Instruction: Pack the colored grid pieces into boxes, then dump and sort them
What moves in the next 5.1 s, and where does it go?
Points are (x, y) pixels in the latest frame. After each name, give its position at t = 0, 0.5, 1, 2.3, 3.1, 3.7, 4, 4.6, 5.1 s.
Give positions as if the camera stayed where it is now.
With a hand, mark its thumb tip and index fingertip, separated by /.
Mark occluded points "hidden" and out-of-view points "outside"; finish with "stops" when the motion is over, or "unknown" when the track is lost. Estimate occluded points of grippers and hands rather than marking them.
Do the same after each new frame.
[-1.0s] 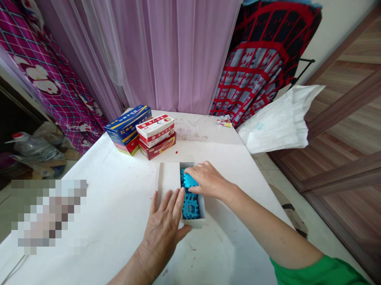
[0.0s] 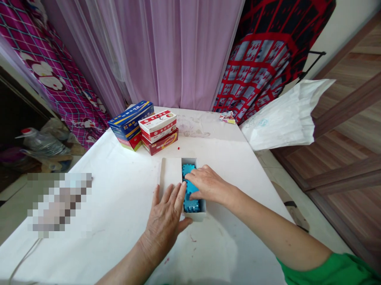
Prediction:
bunch of small blue grid pieces: (211, 174) (210, 174) (209, 174) (186, 171) (188, 185) stops
left hand: (188, 214)/(186, 185) (188, 213)/(186, 184) (191, 221)/(190, 198) (183, 223)/(185, 206) (172, 221)/(176, 201) (173, 226)/(155, 197) (170, 223)/(154, 196) (164, 204)/(152, 176) (186, 172)/(184, 175)
right hand: (189, 199)/(188, 183) (194, 182)/(193, 174) (208, 182)/(209, 173) (191, 176)/(189, 170) (194, 178)/(197, 174) (190, 171)/(186, 173) (190, 173)/(186, 173) (191, 170)/(187, 172) (208, 162)/(203, 156)

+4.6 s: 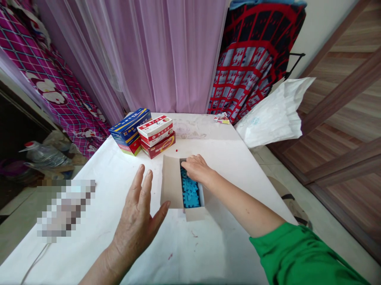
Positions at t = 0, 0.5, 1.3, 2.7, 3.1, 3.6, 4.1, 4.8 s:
red cardboard box: (188, 188) (187, 190) (184, 191) (186, 191) (187, 188) (186, 188) (185, 177) (186, 178)
left hand: (165, 199)/(152, 172) (184, 171)/(183, 173) (188, 176)/(188, 168) (191, 180)/(187, 170) (187, 169)/(184, 160) (180, 210)/(176, 193) (172, 174)/(175, 180) (154, 178)/(164, 173)
right hand: (189, 169)/(186, 171) (204, 160)/(200, 155) (214, 165)/(207, 159) (209, 164)/(203, 164) (210, 166)/(203, 165) (197, 175)/(196, 169) (198, 177)/(199, 173) (210, 164)/(205, 163)

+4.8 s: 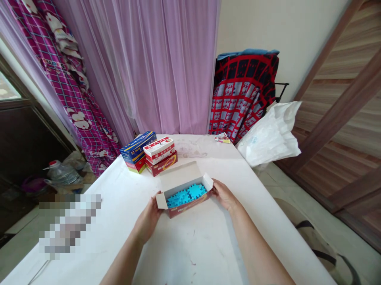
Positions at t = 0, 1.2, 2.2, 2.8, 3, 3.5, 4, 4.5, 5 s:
red cardboard box: (186, 196) (186, 190) (183, 190) (182, 188) (182, 187) (183, 189) (184, 194) (184, 195) (186, 192)
left hand: (154, 193)/(164, 189) (170, 189)/(169, 182) (171, 186)/(173, 179) (172, 191)/(175, 187) (172, 190)/(175, 187) (173, 196)/(175, 191) (172, 199)/(172, 186) (179, 198)/(184, 192) (164, 201)/(153, 184)
right hand: (209, 181)/(205, 181) (215, 178)/(203, 179) (206, 186)/(201, 183) (203, 191)/(199, 188) (204, 191)/(198, 187) (204, 199)/(199, 192) (198, 202)/(202, 183) (197, 199)/(195, 190) (201, 196)/(200, 176)

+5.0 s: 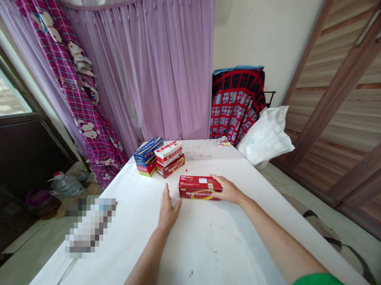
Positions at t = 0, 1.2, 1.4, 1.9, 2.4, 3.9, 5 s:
red cardboard box: (199, 188) (212, 166) (212, 166) (213, 165) hidden (221, 158) (221, 158)
white and red cardboard box: (168, 153) (168, 153) (168, 153) (168, 153) (171, 151) (197, 194) (199, 195)
left hand: (179, 199)/(167, 184) (188, 182)/(187, 175) (190, 177)/(190, 171) (202, 172)/(208, 167) (172, 155)/(163, 145) unknown
right hand: (213, 192)/(209, 174) (216, 175)/(228, 166) stops

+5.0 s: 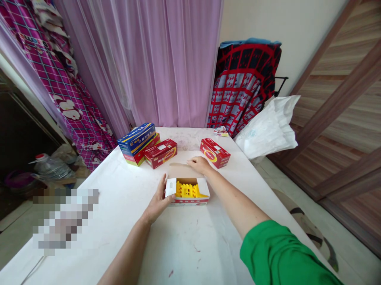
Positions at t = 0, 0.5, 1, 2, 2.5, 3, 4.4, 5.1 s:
white and red cardboard box: (188, 190) (187, 188) (188, 189) (184, 172) (185, 159) (209, 146) (203, 146) hidden
bunch of yellow grid pieces: (189, 190) (189, 190) (189, 190) (189, 190) (189, 190) (194, 179) (180, 183) (175, 180)
left hand: (175, 193)/(165, 173) (165, 177)/(168, 178) (168, 187)/(166, 186) unknown

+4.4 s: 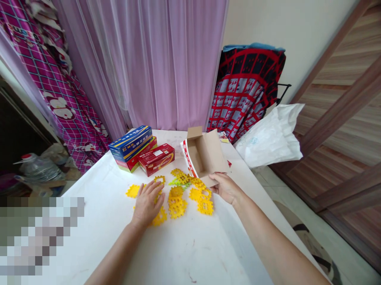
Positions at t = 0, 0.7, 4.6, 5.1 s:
white and red cardboard box: (202, 154) hidden (186, 142) (186, 142)
red cardboard box: (157, 158) (157, 158) (176, 171) (191, 163)
bunch of yellow grid pieces: (176, 198) (169, 191) (168, 224) (168, 224)
left hand: (163, 194)/(165, 187) (146, 191)/(150, 187) (156, 170)/(155, 158) (164, 238)/(155, 204)

